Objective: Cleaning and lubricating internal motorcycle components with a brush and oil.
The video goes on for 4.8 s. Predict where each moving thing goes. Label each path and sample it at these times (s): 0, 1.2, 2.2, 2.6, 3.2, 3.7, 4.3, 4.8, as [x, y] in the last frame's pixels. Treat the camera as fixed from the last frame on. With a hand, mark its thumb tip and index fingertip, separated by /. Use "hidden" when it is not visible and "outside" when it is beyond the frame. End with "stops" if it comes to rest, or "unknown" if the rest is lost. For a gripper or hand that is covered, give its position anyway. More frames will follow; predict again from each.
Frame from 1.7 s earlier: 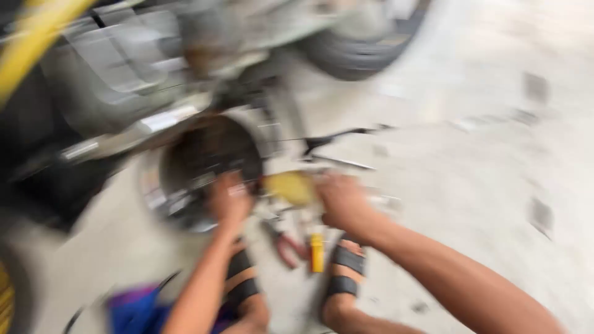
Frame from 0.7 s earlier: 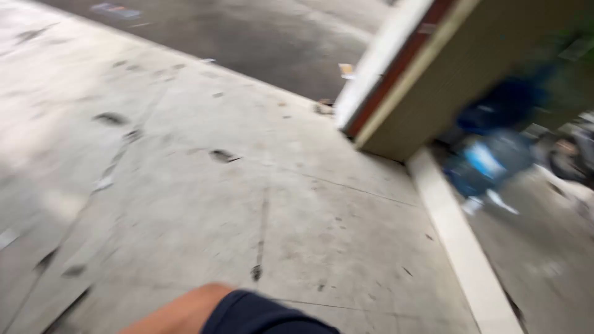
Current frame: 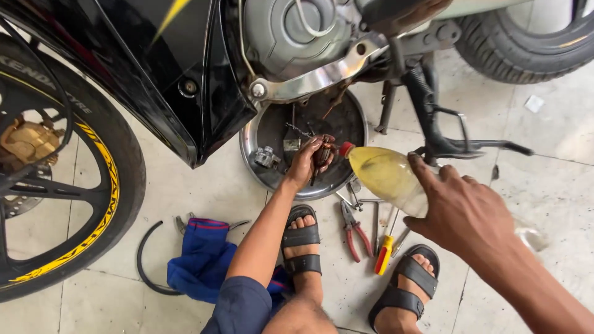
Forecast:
clear plastic bottle of yellow liquid with red cap: [432, 197] [432, 189] [429, 204] [428, 210] [432, 195] [434, 193] [429, 197] [435, 193]
left hand: [318, 141]/[333, 139] [340, 156]/[335, 149] [319, 136]/[334, 140] [324, 135]/[331, 137] [336, 148]/[331, 132] [342, 157]/[338, 131] [320, 134]/[337, 147] [343, 164]/[338, 137]
right hand: [404, 222]/[416, 148] [408, 216]/[418, 147] [404, 230]/[408, 160] [405, 239]/[402, 166] [406, 219]/[411, 151] [411, 217]/[415, 149] [405, 219]/[408, 150] [413, 215]/[415, 146]

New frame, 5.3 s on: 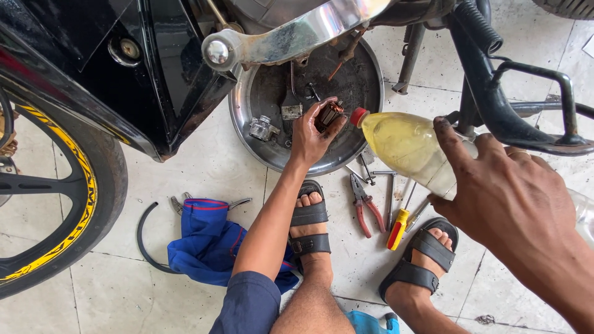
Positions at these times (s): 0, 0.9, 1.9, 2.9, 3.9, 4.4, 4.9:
clear plastic bottle of yellow liquid with red cap: [466, 173] [462, 176] [466, 175] [447, 176] [441, 177] [432, 175] [409, 179]
copper-wound motor armature: [329, 115] [328, 123] [336, 114] [292, 108] [293, 109] [283, 115] hidden
left hand: [345, 122]/[337, 98] [321, 106]/[336, 110] [346, 133]/[339, 100] [316, 99]/[305, 92] [311, 96]/[290, 88] [293, 97]/[293, 104] [338, 112]/[343, 113]
right hand: [434, 195]/[451, 112] [427, 206]/[433, 121] [434, 199]/[443, 119] [434, 208]/[466, 140] [435, 214]/[459, 144] [427, 212]/[451, 140] [415, 208]/[439, 163]

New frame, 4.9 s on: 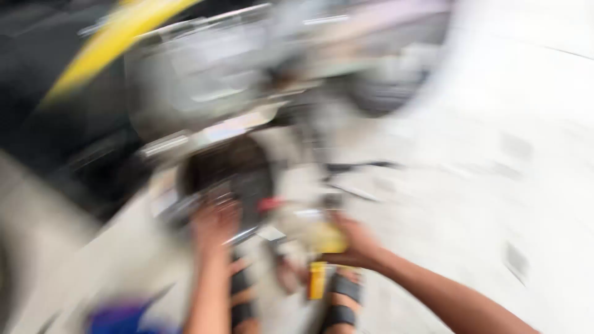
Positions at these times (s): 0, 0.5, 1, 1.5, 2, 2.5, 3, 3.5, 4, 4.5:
clear plastic bottle of yellow liquid with red cap: [309, 227] [324, 222] [341, 216] [361, 208] [360, 155] [343, 153] [351, 175] [407, 203] stops
copper-wound motor armature: hidden hidden hidden [264, 193] [190, 217] [141, 301] [109, 292] hidden hidden hidden
silver metal motor end cap: [167, 204] [167, 204] [167, 204] [167, 204] [167, 204] [167, 204] [167, 204] [188, 162] [184, 163] [181, 148]
left hand: [244, 182]/[249, 183] outside [452, 259]/[466, 271] [244, 190]/[265, 187] [195, 211]/[191, 200] [161, 289]/[146, 281] [165, 239]/[151, 228] [201, 162]/[170, 151] [194, 173]/[173, 158] [194, 170]/[191, 174]

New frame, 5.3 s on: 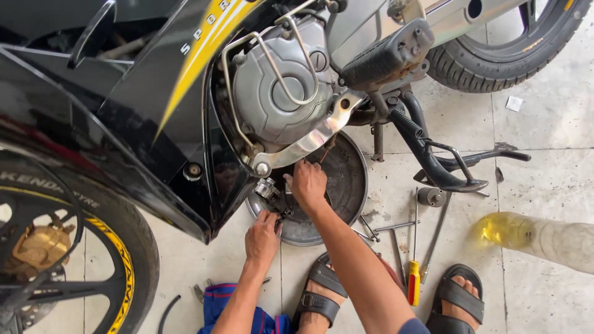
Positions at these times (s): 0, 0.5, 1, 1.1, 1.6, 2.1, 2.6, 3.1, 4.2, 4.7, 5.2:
black-handled paintbrush: [293, 181] [351, 185] [318, 178] [315, 177] [313, 182] [309, 200] [309, 197] [305, 186] [304, 187] [302, 194] [298, 188]
small dark motor brush holder: [278, 219] [287, 220] [282, 203] [281, 201] [284, 206] [280, 200] [277, 200] [277, 197] [272, 196] [272, 202] [265, 198]
left hand: [281, 225]/[278, 220] [285, 227]/[284, 221] [281, 214]/[279, 206] [282, 215]/[280, 208] [284, 200]/[282, 196] [283, 202]/[283, 191] [284, 203]/[278, 192] [278, 197]/[279, 189] [281, 195]/[276, 186] [279, 198]/[276, 190] [269, 195]/[267, 189]
right hand: [287, 176]/[299, 169] [338, 183]/[344, 179] [303, 180]/[310, 171] [298, 182]/[304, 172] [297, 186]/[302, 177] [295, 207]/[298, 193] [296, 207]/[296, 195] [295, 198]/[296, 185] [291, 199]/[289, 187] [288, 201]/[285, 194] [292, 194]/[289, 185]

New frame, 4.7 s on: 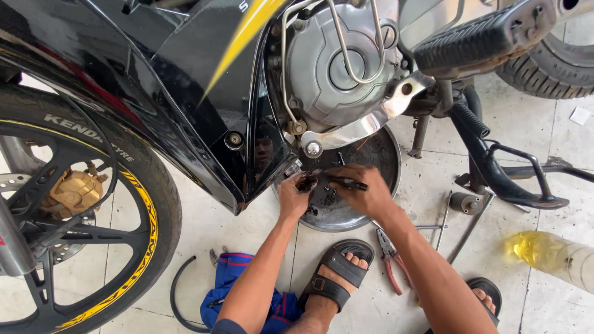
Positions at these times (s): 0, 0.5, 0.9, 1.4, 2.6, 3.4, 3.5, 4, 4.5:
black-handled paintbrush: [340, 181] [335, 174] [340, 178] [348, 172] [341, 185] [342, 161] [344, 168] [364, 158] [341, 158]
small dark motor brush holder: [304, 184] [297, 179] [299, 178] [304, 177] [304, 170] [302, 173] [302, 173] [305, 172] [304, 178]
left hand: [314, 181]/[313, 172] [303, 176]/[302, 170] [307, 178]/[307, 167] [310, 176]/[308, 169] [308, 172]/[306, 163] [311, 178]/[308, 165] [305, 175]/[304, 163] [312, 167]/[313, 164] [310, 177]/[309, 172]
right hand: [330, 186]/[328, 179] [333, 180]/[330, 170] [323, 185]/[328, 173] [342, 177]/[343, 166] [331, 185]/[336, 175] [336, 173]/[332, 160] [334, 173]/[334, 162] [357, 156]/[363, 158] [545, 256]/[592, 293]

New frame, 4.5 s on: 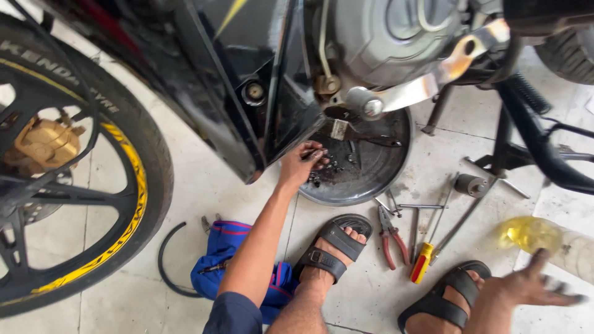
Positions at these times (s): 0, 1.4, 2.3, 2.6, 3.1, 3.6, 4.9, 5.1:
clear plastic bottle of yellow liquid with red cap: [557, 246] [429, 224] [433, 227] stops
small dark motor brush holder: [314, 154] [340, 171] [337, 173] [336, 171] [340, 172] [342, 169] [334, 173] [337, 174]
left hand: [321, 154]/[320, 148] [348, 178]/[350, 160] [346, 174]/[346, 167] [345, 173]/[343, 163] [339, 177]/[347, 159] [344, 173]/[347, 156] [329, 174]/[345, 161] [331, 172]/[343, 160]
right hand: [546, 252]/[587, 289] [409, 242]/[432, 185] [413, 241]/[432, 182] [411, 241]/[431, 182] [410, 240]/[427, 182] [410, 237]/[430, 181] [410, 240]/[425, 180] [411, 242]/[426, 180]

